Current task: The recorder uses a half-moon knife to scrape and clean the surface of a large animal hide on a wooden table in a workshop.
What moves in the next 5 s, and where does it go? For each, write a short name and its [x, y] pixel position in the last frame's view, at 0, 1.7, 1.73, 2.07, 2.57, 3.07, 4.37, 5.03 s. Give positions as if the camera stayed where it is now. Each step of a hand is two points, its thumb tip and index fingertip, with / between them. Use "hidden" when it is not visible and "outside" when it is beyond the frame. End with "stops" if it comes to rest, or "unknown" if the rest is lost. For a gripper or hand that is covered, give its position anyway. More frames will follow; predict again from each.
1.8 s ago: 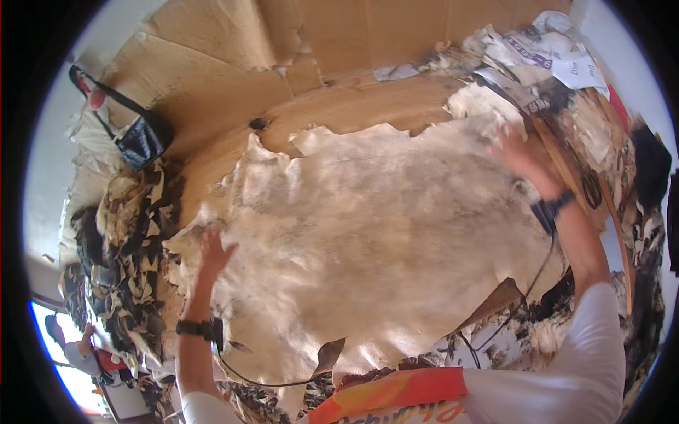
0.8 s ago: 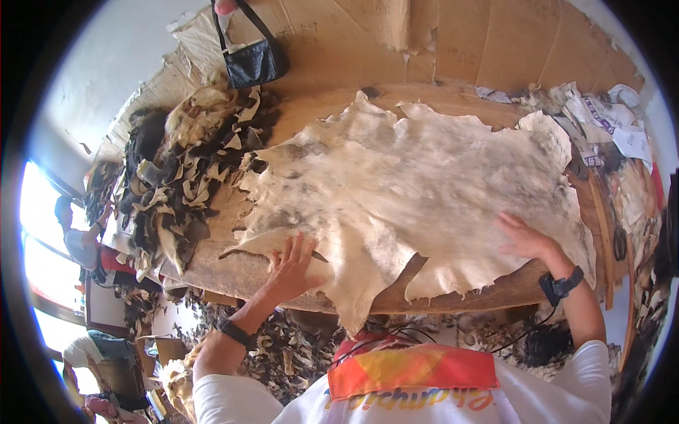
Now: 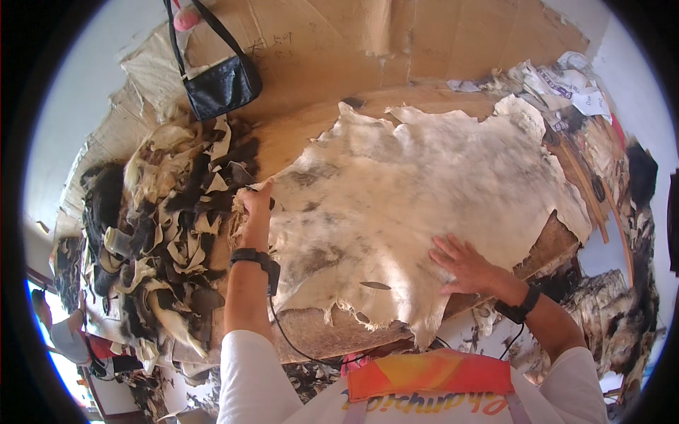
large pale animal hide: [408, 201] [440, 187] [443, 186] [476, 171] stops
beige pattern template with purple-printed back: [546, 87] [546, 87] [546, 87] [546, 87] [546, 87] [553, 90] [570, 82] [514, 226]
left hand: [268, 180]/[255, 189] [318, 273]/[317, 242] [336, 274]/[334, 242] [505, 283]/[506, 252] [513, 269]/[511, 235] [515, 271]/[507, 242] [514, 266]/[512, 242] [525, 327]/[528, 307]
right hand: [443, 294]/[434, 254] [539, 244]/[538, 224] [545, 240]/[544, 220] [562, 244]/[565, 225] [631, 199]/[628, 187] [554, 122]/[555, 123] [604, 82]/[600, 78] [549, 271]/[545, 257]

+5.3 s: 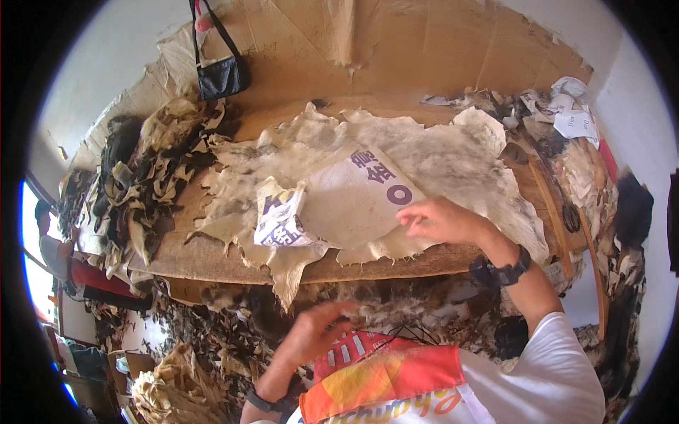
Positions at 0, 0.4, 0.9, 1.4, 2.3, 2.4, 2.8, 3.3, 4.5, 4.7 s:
beige pattern template with purple-printed back: [337, 201] [337, 205] [339, 202] [329, 157] [359, 179] [355, 188] [347, 192] [337, 194] [341, 184] [331, 184]
left hand: [350, 326]/[354, 305] [296, 231]/[285, 213] [232, 266]/[228, 256] [204, 209]/[203, 201] [250, 174]/[274, 176] [255, 177]/[275, 180] [267, 208]/[270, 201] [239, 212]/[248, 209] [228, 218]/[228, 206] [216, 220]/[214, 207]
right hand: [411, 235]/[401, 218] [388, 188]/[395, 179] [387, 168]/[388, 167] [435, 153]/[430, 147] [437, 212]/[432, 212] [437, 219]/[432, 217] [426, 236]/[432, 222] [435, 227]/[432, 222] [422, 203]/[417, 194] [410, 202]/[404, 189]

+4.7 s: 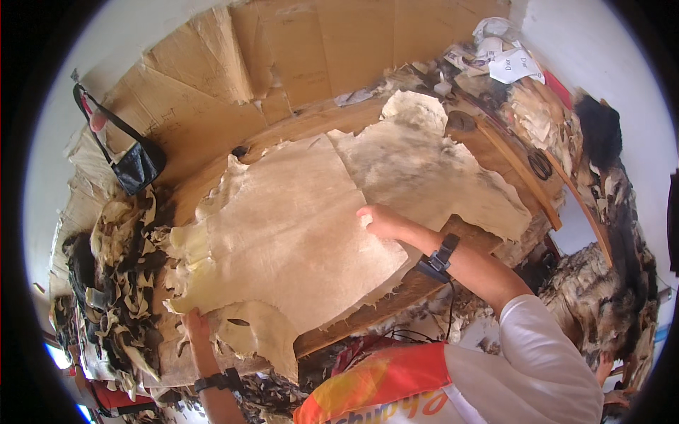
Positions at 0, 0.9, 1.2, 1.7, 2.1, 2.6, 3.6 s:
beige pattern template with purple-printed back: [286, 235] [303, 232] [305, 231] [285, 240] [286, 236] [280, 242] [288, 239]
left hand: [197, 309]/[190, 297] [205, 305]/[197, 296] [210, 308]/[205, 300] [202, 311]/[195, 307] [203, 314]/[194, 309] [199, 318]/[185, 310] [222, 252]/[204, 242]
right hand: [373, 225]/[361, 213] [344, 172]/[346, 168] [355, 170]/[358, 171] [364, 185]/[368, 175] [363, 185]/[366, 175] [363, 190]/[364, 179] [365, 191]/[366, 178]

